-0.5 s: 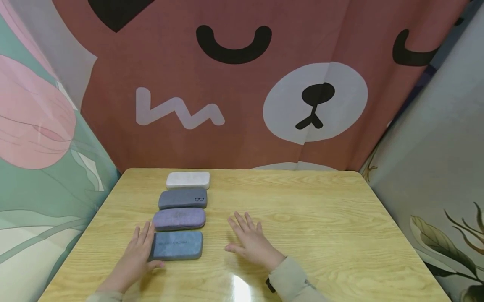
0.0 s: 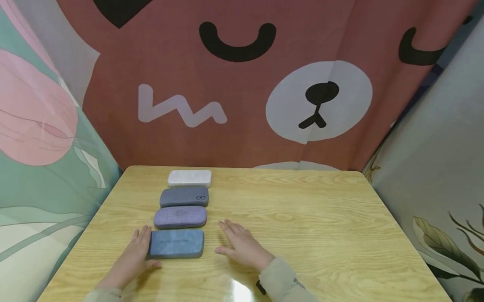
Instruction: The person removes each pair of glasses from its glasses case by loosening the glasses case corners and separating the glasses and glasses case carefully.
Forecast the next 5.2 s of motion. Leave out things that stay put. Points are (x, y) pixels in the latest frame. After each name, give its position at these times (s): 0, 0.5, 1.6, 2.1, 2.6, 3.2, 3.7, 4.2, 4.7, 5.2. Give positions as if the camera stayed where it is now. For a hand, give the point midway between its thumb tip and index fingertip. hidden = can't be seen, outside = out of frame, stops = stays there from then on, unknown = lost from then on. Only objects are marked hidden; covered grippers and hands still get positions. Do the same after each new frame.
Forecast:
blue glasses case: (174, 243) (174, 243) (175, 244) (184, 246) (200, 247) (211, 244) (219, 242) (226, 241) (232, 240) (238, 239)
left hand: (157, 248) (157, 246) (158, 247) (168, 250) (182, 251) (193, 247) (200, 244) (207, 244) unknown
right hand: (219, 236) (206, 245) (197, 245) (208, 245) (222, 245) (234, 244) (242, 243) (249, 242) (255, 241) (259, 240)

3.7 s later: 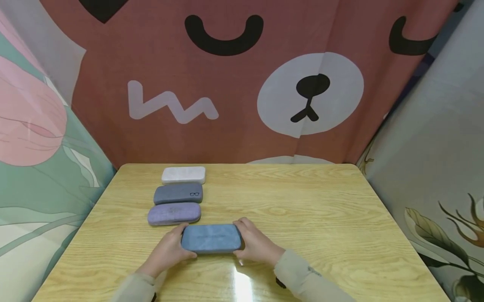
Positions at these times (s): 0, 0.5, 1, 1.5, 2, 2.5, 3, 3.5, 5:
blue glasses case: (211, 238) (219, 236) (225, 236) (230, 234) stops
right hand: (235, 238) (242, 237) (248, 236) (252, 235) (255, 234) (255, 232) (255, 232) stops

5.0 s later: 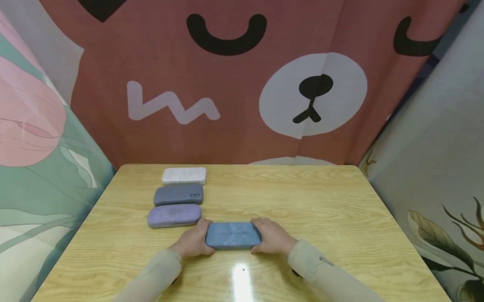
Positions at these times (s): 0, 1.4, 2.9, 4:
right hand: (253, 236) (251, 232) (251, 220) (253, 218)

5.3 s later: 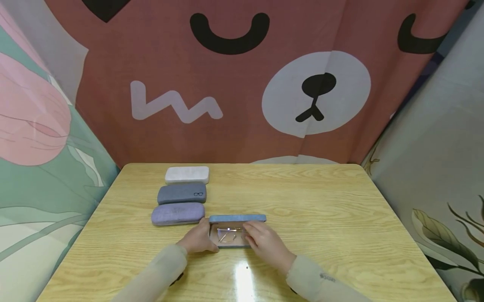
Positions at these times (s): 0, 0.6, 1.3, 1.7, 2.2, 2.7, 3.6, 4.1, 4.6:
thin metal-framed glasses: (237, 234) (237, 234) (238, 235) (238, 235) (237, 235) (238, 239) (260, 237) (278, 232) (290, 225)
right hand: (246, 232) (240, 234) (239, 238) (240, 236) (243, 235) (247, 239) (271, 234) (288, 226) (298, 221)

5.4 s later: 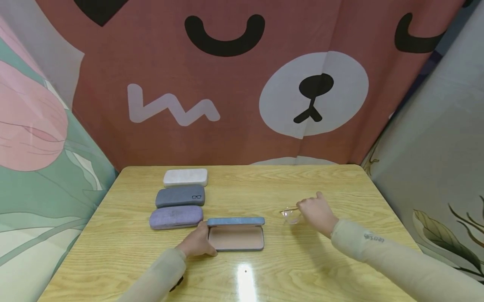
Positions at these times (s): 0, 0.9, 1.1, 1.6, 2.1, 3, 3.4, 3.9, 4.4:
thin metal-framed glasses: (299, 215) (302, 202) (302, 197) (299, 191) (296, 185) (294, 179) stops
right hand: (308, 212) (307, 199) (308, 196) (304, 190) (300, 184) (299, 178) stops

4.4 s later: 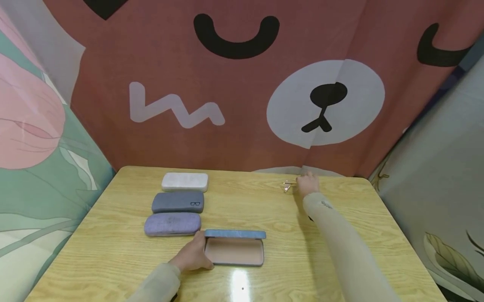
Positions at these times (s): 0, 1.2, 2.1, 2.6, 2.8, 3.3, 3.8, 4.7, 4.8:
right hand: (301, 186) (303, 185) (307, 186) (309, 189) (309, 192) (307, 198) (306, 204) (298, 218) (295, 219)

